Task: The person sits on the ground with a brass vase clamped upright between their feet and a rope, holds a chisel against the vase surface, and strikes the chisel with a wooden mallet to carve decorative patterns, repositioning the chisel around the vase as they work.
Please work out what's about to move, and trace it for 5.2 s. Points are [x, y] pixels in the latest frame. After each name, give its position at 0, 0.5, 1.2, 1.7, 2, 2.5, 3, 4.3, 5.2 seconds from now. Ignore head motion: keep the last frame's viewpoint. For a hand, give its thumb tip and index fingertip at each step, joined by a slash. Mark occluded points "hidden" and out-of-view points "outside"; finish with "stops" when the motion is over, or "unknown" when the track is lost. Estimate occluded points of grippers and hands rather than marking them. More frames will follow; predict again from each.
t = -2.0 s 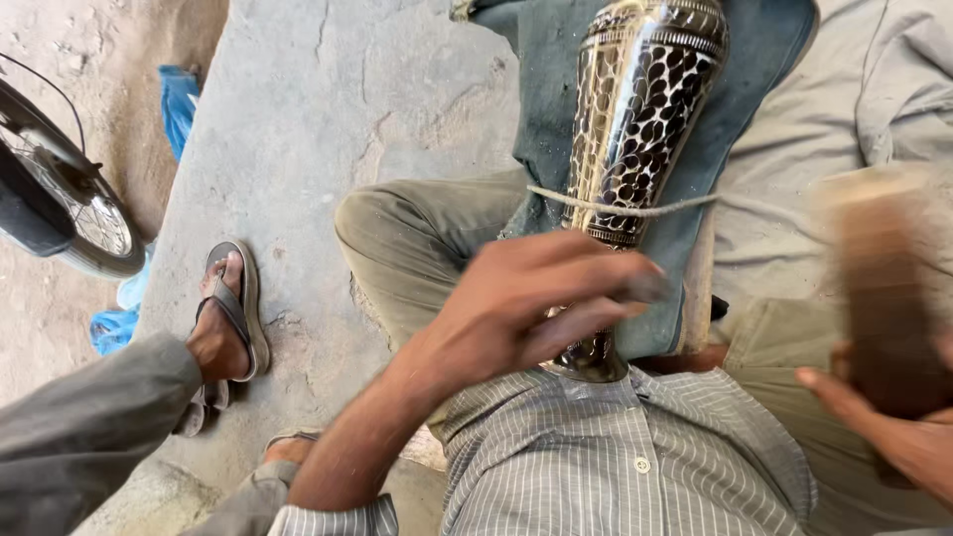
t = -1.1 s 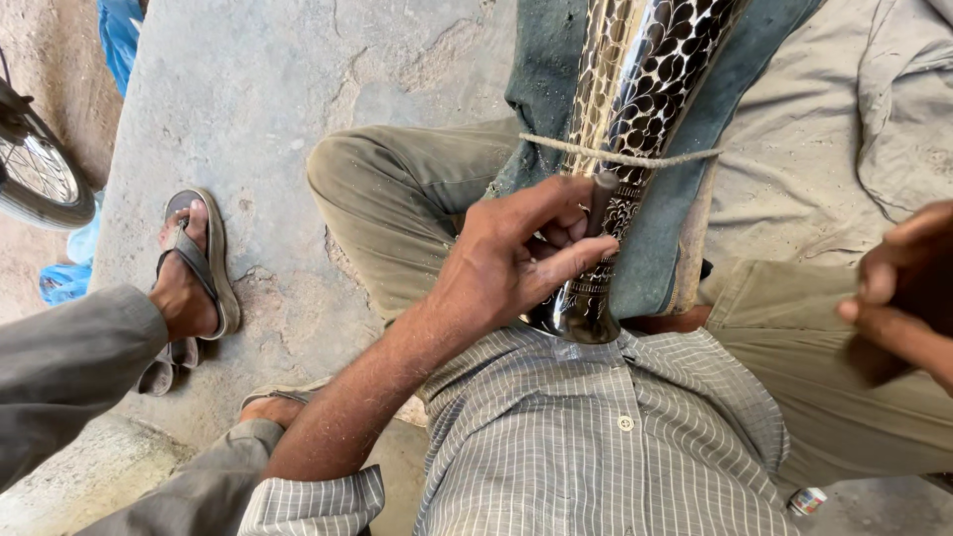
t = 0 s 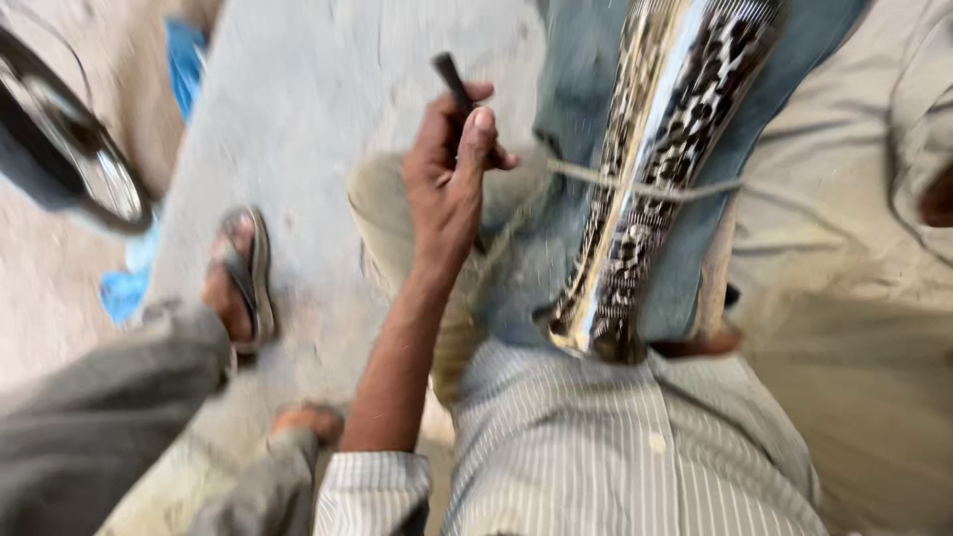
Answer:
engraved black and brass vase: [663, 131] [663, 125] [605, 143] [626, 139] stops
small steel chisel: [459, 89] [531, 105] [498, 146] [506, 143] [500, 208] [629, 257] [630, 255] [652, 254] [659, 258]
wooden mallet stick: [940, 197] [767, 152] [743, 91] [799, 107] [895, 236] [858, 149] [882, 144] [882, 196] [876, 205]
wooden stand with teal cloth and rope: [712, 164] [700, 169] [668, 163] [679, 158] [684, 150] stops
left hand: [488, 110]/[493, 88] [541, 87]/[555, 112] [508, 144]/[512, 157] [516, 140]/[517, 151] [523, 234]/[521, 206] [635, 297]/[627, 244] [633, 291]/[616, 238] [648, 292]/[648, 229] [652, 291]/[661, 232]
right hand: [844, 180]/[870, 146] [712, 132]/[719, 126] [682, 129]/[695, 99] [730, 145]/[747, 106] [850, 239]/[868, 207] [846, 245]/[842, 201] [889, 225]/[871, 195] outside/[913, 187] [916, 227]/[886, 215]

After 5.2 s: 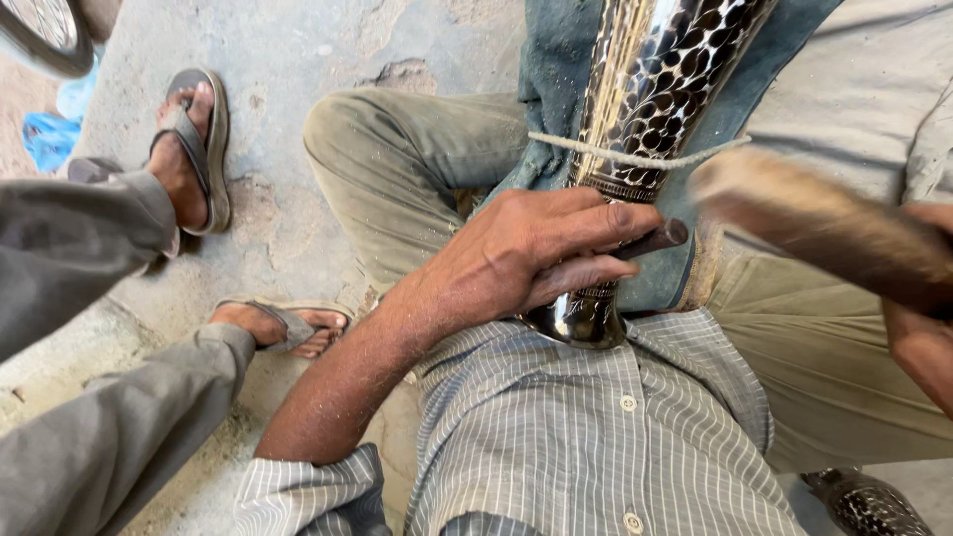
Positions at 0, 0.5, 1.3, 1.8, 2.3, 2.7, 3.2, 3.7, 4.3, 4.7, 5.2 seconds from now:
small steel chisel: [648, 243] [652, 244] [602, 222] [608, 218] [609, 221] [613, 225] [616, 233] [596, 241] [603, 248] [611, 251] [685, 246]
wooden mallet stick: [864, 238] [937, 255] [891, 126] [830, 207] [907, 174] [895, 190] [923, 201] [857, 269] outside [820, 283] [921, 369]
left hand: [630, 276]/[659, 214] [632, 277]/[663, 214] [605, 260]/[602, 195] [603, 263]/[608, 192] [602, 268]/[613, 200] [602, 269]/[618, 204] [604, 274]/[624, 206] [596, 277]/[604, 225] [591, 282]/[609, 231] [596, 280]/[622, 227] [665, 281]/[692, 232]
right hand: [892, 270]/[869, 251] [896, 282]/[873, 265] [909, 225]/[883, 202] [918, 239]/[893, 214] [916, 243]/[890, 215] [898, 259]/[884, 222] [887, 266]/[891, 209] [917, 294]/[911, 230] [860, 307]/[871, 293] [881, 342]/[894, 302] [792, 374]/[838, 342]

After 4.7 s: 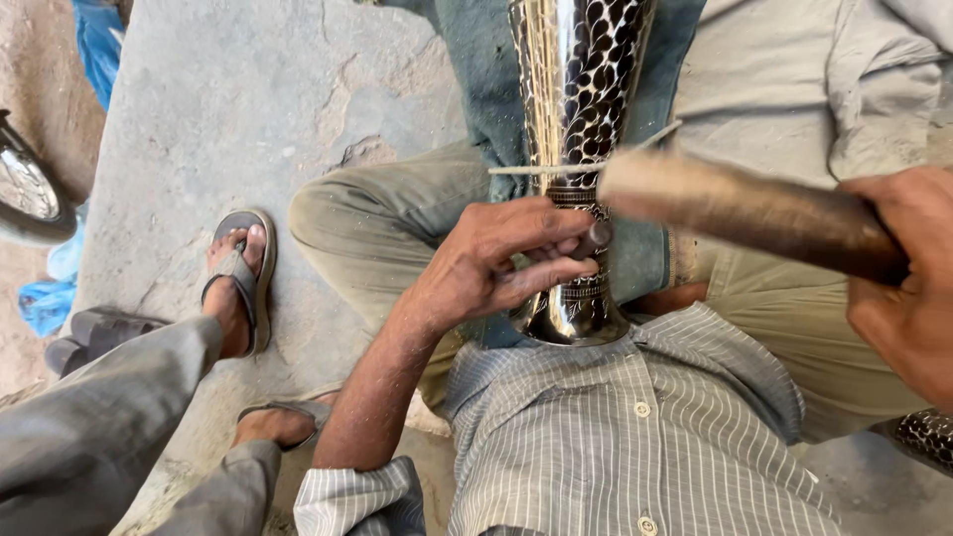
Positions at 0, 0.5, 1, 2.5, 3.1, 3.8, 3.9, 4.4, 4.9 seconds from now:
small steel chisel: [590, 243] [651, 220] [647, 208] [609, 221] [600, 229] [473, 231] [473, 230] [542, 226] [591, 232]
wooden mallet stick: [782, 220] [897, 269] [895, 197] [897, 216] [899, 279] [725, 362] [725, 362] [699, 327] [844, 322]
left hand: [585, 272]/[592, 219] [645, 255]/[653, 206] [633, 249]/[640, 209] [606, 259]/[611, 205] [596, 269]/[607, 212] [485, 229]/[464, 208] [485, 230]/[464, 210] [572, 253]/[556, 201] [597, 262]/[583, 213]
right hand: [855, 257]/[852, 219] [793, 311]/[821, 270] [810, 269]/[844, 227] [787, 269]/[818, 240] [787, 277]/[815, 238] [620, 251]/[657, 193] [578, 248]/[631, 171] [658, 334]/[686, 277] [787, 268]/[799, 257]

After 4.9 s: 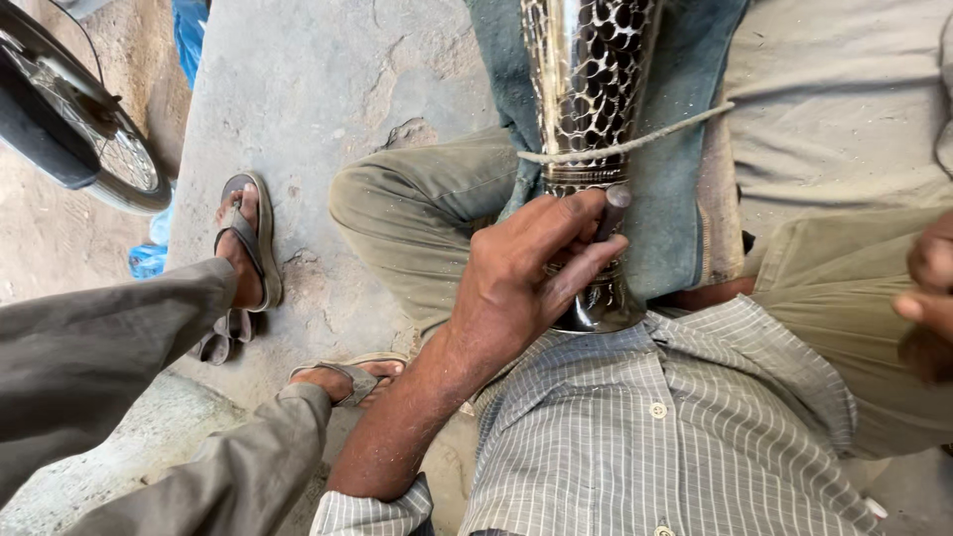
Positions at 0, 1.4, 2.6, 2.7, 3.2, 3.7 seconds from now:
small steel chisel: [609, 217] [626, 214] [635, 220] [636, 219] [640, 220] [426, 200]
wooden mallet stick: [932, 335] [873, 194] [937, 191] [925, 178] outside [777, 280]
left hand: [615, 249]/[601, 196] [620, 254]/[623, 191] [622, 256]/[638, 190] [622, 258]/[638, 193] [628, 253]/[647, 191] [439, 210]/[416, 181]
right hand: [868, 269]/[886, 256] [929, 228]/[931, 211] [924, 258]/[936, 241] [922, 259]/[936, 242] [911, 265]/[929, 248] [679, 261]/[700, 232]

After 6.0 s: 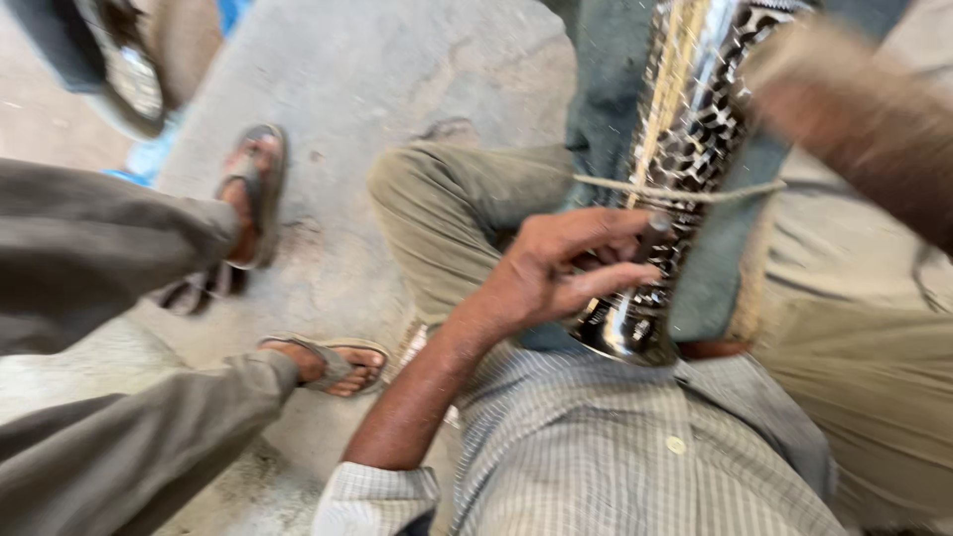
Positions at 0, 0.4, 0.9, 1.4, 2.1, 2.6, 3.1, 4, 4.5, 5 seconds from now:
small steel chisel: [651, 238] [654, 244] [658, 248] [660, 253] [661, 258] [674, 247] [663, 269] [663, 278] stops
wooden mallet stick: hidden [952, 155] [927, 217] [879, 244] [876, 257] outside [865, 274] [841, 282] [824, 311] [842, 298]
left hand: [644, 285]/[653, 223] [648, 287]/[663, 224] [650, 290]/[665, 228] [647, 291]/[668, 230] [654, 289]/[671, 234] [670, 285]/[670, 227] [664, 297]/[672, 246] [656, 310]/[673, 253] [657, 313]/[669, 260] [650, 315]/[671, 267]

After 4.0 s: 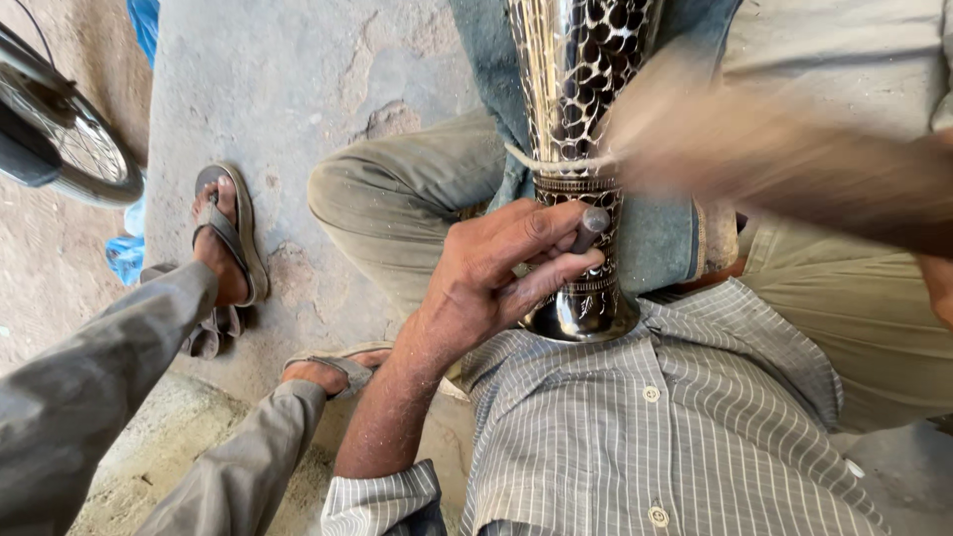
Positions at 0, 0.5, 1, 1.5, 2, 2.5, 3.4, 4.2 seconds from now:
small steel chisel: [587, 234] [588, 239] [580, 239] [583, 241] [615, 250] [641, 233] [608, 233] [569, 210]
wooden mallet stick: [812, 171] [806, 202] [799, 196] [933, 166] [950, 224] [785, 220] [818, 175] outside
left hand: [590, 268]/[588, 206] [589, 272]/[586, 215] [582, 276]/[588, 223] [583, 272]/[591, 226] [609, 274]/[622, 222] [627, 258]/[650, 200] [604, 265]/[621, 205] [577, 249]/[573, 191]
right hand: [880, 205]/[866, 175] [929, 270]/[890, 232] [919, 246]/[891, 164] [847, 222]/[856, 184] [856, 237]/[862, 235] [831, 246]/[834, 254] [854, 206]/[863, 196] [879, 143]/[887, 112]

